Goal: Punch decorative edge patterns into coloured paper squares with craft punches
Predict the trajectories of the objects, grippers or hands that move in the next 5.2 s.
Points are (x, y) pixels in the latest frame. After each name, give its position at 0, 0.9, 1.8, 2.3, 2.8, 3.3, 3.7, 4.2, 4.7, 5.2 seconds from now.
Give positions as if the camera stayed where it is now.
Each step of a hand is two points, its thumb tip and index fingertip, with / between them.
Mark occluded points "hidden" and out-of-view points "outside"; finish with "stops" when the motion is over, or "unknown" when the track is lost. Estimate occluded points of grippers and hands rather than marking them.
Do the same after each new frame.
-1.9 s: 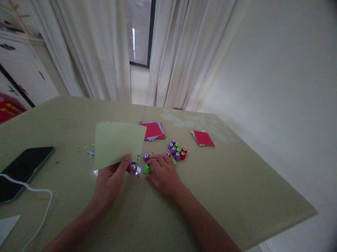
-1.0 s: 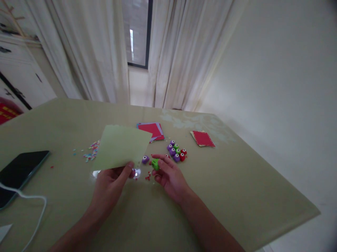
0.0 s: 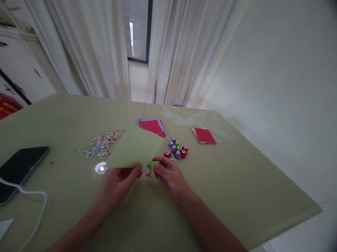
light green paper square: (136, 148) (140, 150) (140, 151) (139, 153) (130, 146) (116, 138) (119, 140) (127, 140) (130, 145) (134, 147)
green craft punch: (154, 165) (153, 164) (153, 165) (154, 165) (168, 152) (194, 157) stops
purple craft punch: (146, 156) (146, 156) (146, 156) (146, 156) (146, 156) (146, 156) (146, 156) (149, 166) (151, 160) (152, 160)
left hand: (143, 166)/(142, 174) (147, 170)/(146, 177) (148, 171)/(147, 171) (147, 171)/(146, 173) (140, 164)/(138, 171) (130, 156)/(130, 162) (128, 155)/(130, 160) (138, 158)/(137, 163) (143, 163)/(141, 172) (144, 165)/(142, 177)
right hand: (152, 165)/(152, 160) (153, 163)/(152, 161) (152, 164)/(152, 162) (150, 166)/(152, 163) (162, 155)/(164, 148) (192, 154)/(193, 153) (153, 157)/(149, 148) (145, 170)/(148, 163) (144, 166)/(150, 156) (144, 167)/(151, 158)

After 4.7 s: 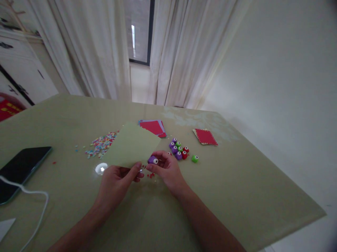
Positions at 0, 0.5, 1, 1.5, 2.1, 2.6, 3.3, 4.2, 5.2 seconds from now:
light green paper square: (132, 146) (136, 148) (139, 148) (139, 147) (138, 148) (138, 147) (138, 148) (131, 144) (110, 139)
purple craft punch: (153, 161) (154, 160) (151, 162) (151, 163) (150, 162) (151, 162) (151, 162) (178, 148) (182, 163)
left hand: (144, 164)/(142, 172) (145, 166)/(143, 177) (146, 166)/(145, 177) (147, 167)/(144, 177) (146, 167)/(145, 176) (147, 167)/(146, 177) (147, 168)/(146, 179) (141, 163)/(139, 178) (123, 155)/(125, 172)
right hand: (146, 167)/(151, 157) (145, 168)/(152, 159) (149, 163)/(150, 167) (149, 161)/(154, 169) (149, 159)/(151, 167) (149, 159)/(151, 167) (149, 158)/(152, 168) (177, 142)/(176, 145) (128, 186)/(128, 168)

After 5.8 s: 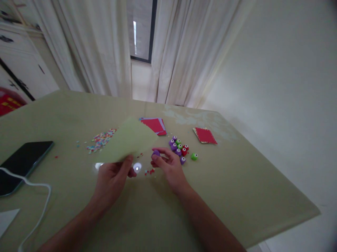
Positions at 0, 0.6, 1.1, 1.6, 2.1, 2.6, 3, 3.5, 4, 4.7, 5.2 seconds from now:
light green paper square: (128, 140) (137, 143) (136, 151) (135, 152) (136, 151) (136, 152) (136, 153) (136, 153) (127, 147) (102, 142) (119, 142)
purple craft punch: (156, 155) (153, 160) (153, 157) (154, 157) (154, 160) (152, 160) (152, 160) (153, 161) (162, 155) (167, 159) (167, 159)
purple craft punch: (132, 156) (132, 156) (132, 156) (132, 156) (132, 156) (132, 156) (132, 156) (132, 156) (132, 156) (132, 156) (142, 168)
left hand: (133, 157)/(132, 175) (140, 161)/(138, 175) (145, 166)/(141, 182) (145, 167)/(145, 176) (146, 164)/(148, 163) (144, 164)/(147, 165) (144, 163)/(147, 166) (144, 164)/(146, 164) (138, 158)/(139, 161) (119, 147)/(121, 149) (124, 149)/(132, 162)
right hand: (151, 157)/(151, 151) (150, 158)/(153, 160) (154, 155)/(155, 158) (154, 154)/(154, 156) (149, 159)/(150, 158) (150, 159)/(150, 160) (148, 159)/(151, 161) (146, 162)/(152, 163) (155, 157)/(161, 153) (141, 162)/(137, 150) (140, 174)/(139, 164)

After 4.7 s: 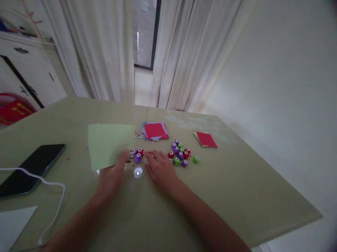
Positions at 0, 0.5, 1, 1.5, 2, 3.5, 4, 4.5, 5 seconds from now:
light green paper square: (111, 145) (126, 145) (136, 149) (143, 150) (136, 151) (141, 152) (139, 151) (122, 145) (116, 136)
purple craft punch: (138, 158) (147, 170) (152, 159) (154, 160) (154, 160) (154, 159) (155, 158) (162, 156) (163, 155)
left hand: (127, 150)/(127, 151) (130, 152)/(137, 164) (141, 157)/(141, 171) (144, 158)/(143, 165) (143, 160)/(143, 165) (149, 162)/(150, 161) (147, 161)/(148, 161) (138, 153)/(139, 162) (134, 150)/(133, 159)
right hand: (146, 164)/(142, 153) (145, 176)/(144, 166) (150, 162)/(150, 158) (150, 163)/(154, 155) (150, 162)/(155, 154) (152, 160)/(153, 161) (153, 158)/(155, 158) (162, 160)/(156, 152) (136, 165)/(135, 150)

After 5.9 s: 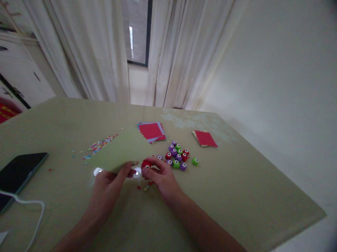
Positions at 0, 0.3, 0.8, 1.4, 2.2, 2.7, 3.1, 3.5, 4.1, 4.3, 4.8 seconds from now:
light green paper square: (123, 150) (124, 150) (127, 150) (131, 156) (133, 157) (134, 157) (134, 158) (134, 158) (120, 151) (117, 149) (108, 134)
red craft punch: (146, 166) (148, 165) (148, 165) (151, 161) (150, 162) (149, 163) (150, 164) (149, 166) (150, 166) (149, 170) (157, 167)
left hand: (132, 162)/(134, 173) (135, 162)/(136, 170) (136, 163)/(138, 172) (142, 169)/(142, 174) (143, 170)/(143, 177) (143, 170)/(143, 174) (144, 170)/(143, 175) (144, 170)/(144, 175) (137, 163)/(138, 165) (135, 161)/(137, 162) (117, 151)/(113, 156)
right hand: (141, 169)/(143, 162) (144, 167)/(148, 158) (146, 165)/(147, 162) (152, 160)/(155, 158) (150, 162)/(151, 165) (149, 163)/(151, 166) (148, 164)/(151, 166) (148, 165)/(150, 166) (146, 166)/(147, 163) (147, 170)/(145, 169) (130, 172)/(128, 157)

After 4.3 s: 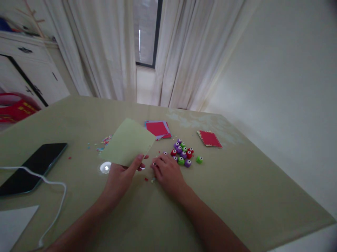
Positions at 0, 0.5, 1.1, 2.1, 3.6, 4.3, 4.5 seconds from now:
light green paper square: (128, 143) (121, 129) (131, 134) (139, 147) (142, 151) (144, 153) (144, 153)
red craft punch: (156, 164) (164, 161) (164, 161) hidden hidden hidden hidden
purple craft punch: hidden (132, 153) (151, 175) (164, 159) (161, 157) stops
left hand: (144, 154)/(145, 156) (128, 144)/(124, 149) (133, 147)/(131, 145) (152, 162)/(152, 159) (150, 162)/(148, 167) (150, 163)/(151, 165) (150, 164)/(151, 165)
right hand: (153, 165)/(151, 164) (138, 166)/(136, 151) (148, 179)/(146, 165) (155, 162)/(163, 156) (160, 158)/(158, 160) stops

